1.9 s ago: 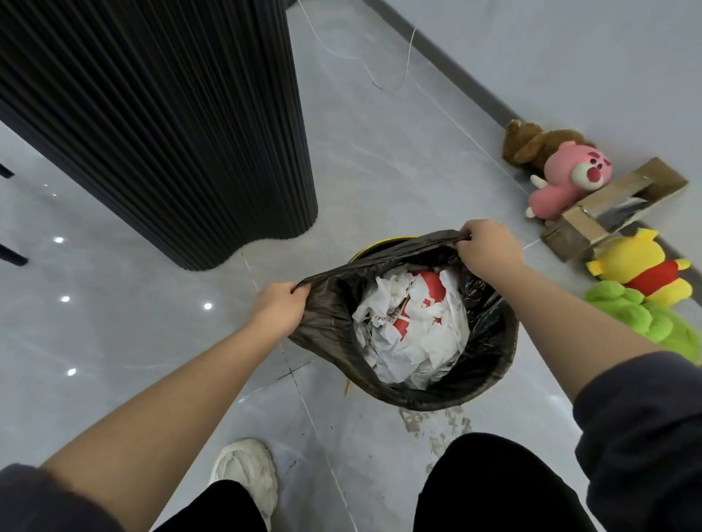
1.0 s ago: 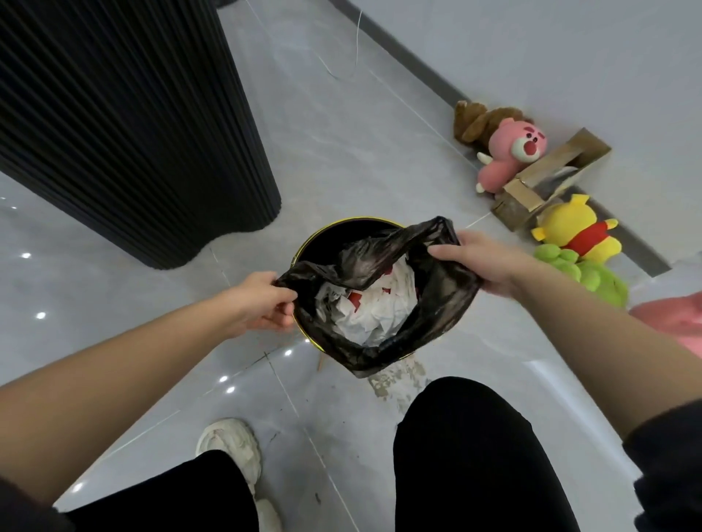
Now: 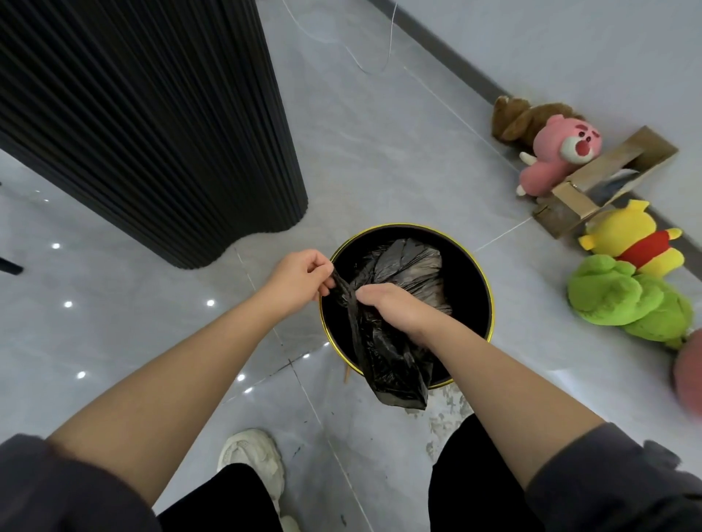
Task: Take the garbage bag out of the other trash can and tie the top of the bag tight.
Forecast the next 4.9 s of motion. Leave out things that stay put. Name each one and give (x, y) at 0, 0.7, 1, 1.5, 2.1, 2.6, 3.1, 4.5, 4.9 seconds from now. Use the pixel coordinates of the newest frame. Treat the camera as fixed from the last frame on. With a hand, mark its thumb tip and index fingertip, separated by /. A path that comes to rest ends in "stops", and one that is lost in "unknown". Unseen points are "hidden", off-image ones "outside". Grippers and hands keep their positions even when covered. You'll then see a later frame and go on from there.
black plastic garbage bag: (395, 318) (412, 311) (429, 291) (470, 265) (370, 226) (249, 348) (274, 347) (278, 368) (278, 366)
left hand: (325, 266)/(330, 275) (336, 299)/(331, 299) (349, 294)/(346, 295) (370, 286)/(363, 288) (279, 267)/(283, 235) (224, 358)/(238, 306) (253, 360)/(265, 361) (271, 320)/(282, 320) (265, 314)/(275, 304)
right hand: (354, 296)/(349, 308) (375, 263)/(386, 295) (419, 213)/(419, 250) (495, 151)/(496, 187) (355, 32)/(328, 85) (234, 251)/(225, 270) (272, 299)/(270, 320) (291, 304)/(281, 314) (303, 336)/(320, 275)

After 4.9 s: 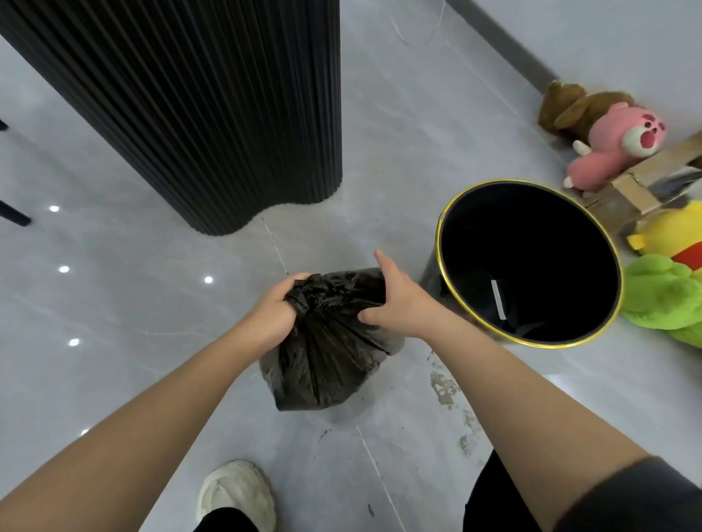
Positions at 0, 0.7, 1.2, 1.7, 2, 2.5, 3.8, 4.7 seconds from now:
black plastic garbage bag: (327, 342) (336, 337) (325, 342) (319, 335) (321, 329) (337, 327) (335, 326) (338, 337)
left hand: (316, 285)/(326, 275) (332, 293)/(335, 291) (285, 295)/(296, 297) (269, 281)/(272, 285) (290, 270)/(304, 276) (321, 263)/(329, 272) (320, 255)/(322, 261) (295, 262)/(301, 267)
right hand: (356, 312)/(374, 248) (351, 262)/(346, 276) (406, 321)/(410, 314) (401, 308)/(400, 301) (401, 270)/(406, 281) (369, 274)/(372, 279) (362, 271)/(354, 284) (357, 285)/(356, 302)

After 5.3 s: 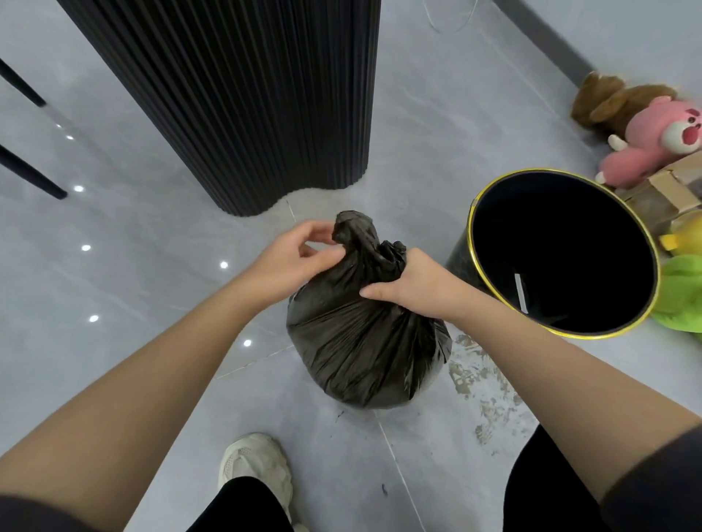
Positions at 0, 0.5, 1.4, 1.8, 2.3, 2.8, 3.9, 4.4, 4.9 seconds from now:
black plastic garbage bag: (364, 327) (354, 326) (367, 314) (361, 310) (356, 313) (345, 337) (369, 344) (364, 331) (357, 321)
left hand: (342, 248)/(341, 229) (337, 255)/(345, 271) (369, 272)/(374, 282) (361, 268)/(371, 273) (364, 256)/(359, 260) (341, 270)/(346, 266) (334, 312)/(344, 274) (353, 290)/(325, 308) (346, 262)/(328, 288)
right hand: (358, 289)/(367, 279) (342, 267)/(341, 266) (378, 217)/(390, 202) (376, 255)/(399, 227) (369, 240)/(358, 236) (356, 265)/(348, 278) (345, 296)/(351, 305) (345, 306)/(352, 295) (352, 294)/(375, 283)

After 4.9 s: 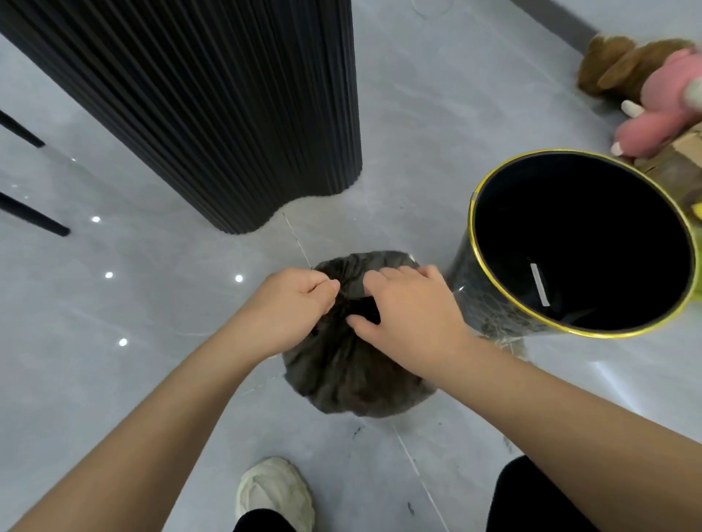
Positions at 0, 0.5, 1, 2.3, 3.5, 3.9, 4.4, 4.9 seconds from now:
black plastic garbage bag: (353, 342) (326, 322) (326, 342) (332, 340) (333, 343) (347, 338) (362, 344) (365, 321)
left hand: (334, 279)/(316, 310) (328, 276)/(302, 305) (324, 264)/(305, 300) (329, 262)/(311, 296) (337, 262)/(321, 297) (343, 267)/(324, 305) (351, 272)/(325, 307) (346, 270)/(317, 305)
right hand: (345, 313)/(370, 298) (334, 327)/(333, 257) (312, 320)/(331, 276) (323, 314)/(340, 270) (334, 305)/(354, 296) (328, 308)/(344, 291) (341, 300)/(351, 293) (349, 289)/(363, 284)

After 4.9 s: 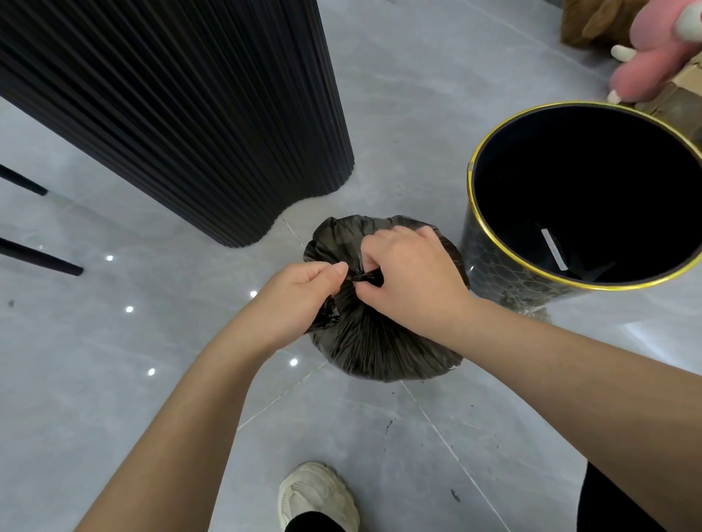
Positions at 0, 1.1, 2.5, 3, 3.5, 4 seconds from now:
black plastic garbage bag: (378, 309) (373, 349) (378, 322) (374, 333) (391, 334) (360, 305)
left hand: (351, 260)/(328, 300) (330, 278)/(326, 312) (312, 259)/(329, 264) (292, 284)/(289, 274) (342, 308)/(320, 330) (369, 317)/(363, 346)
right hand: (358, 280)/(371, 272) (344, 293)/(360, 295) (344, 290)/(346, 289) (349, 297)/(357, 311) (363, 302)/(378, 305) (376, 271)/(369, 273)

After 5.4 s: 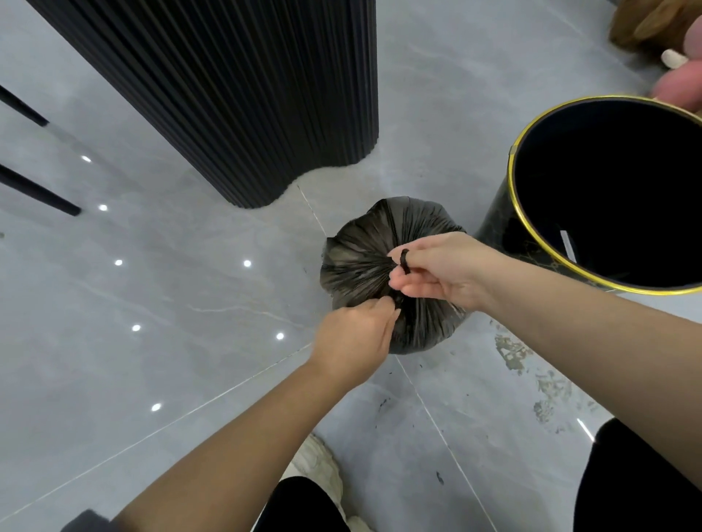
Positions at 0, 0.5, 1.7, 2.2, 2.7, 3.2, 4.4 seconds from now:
black plastic garbage bag: (389, 274) (406, 296) (414, 338) (424, 319) (415, 281) (420, 299) (412, 295)
left hand: (393, 311)/(378, 328) (365, 247)/(375, 232) (405, 270)/(414, 270) (410, 255)/(414, 257) (400, 247)/(412, 232) (414, 257)/(410, 261) (397, 263)/(401, 273)
right hand: (399, 257)/(387, 257) (418, 276)/(401, 292) (411, 296)/(400, 300) (428, 272)/(421, 269) (431, 257)/(421, 249) (426, 264)/(421, 260) (422, 268)/(412, 260)

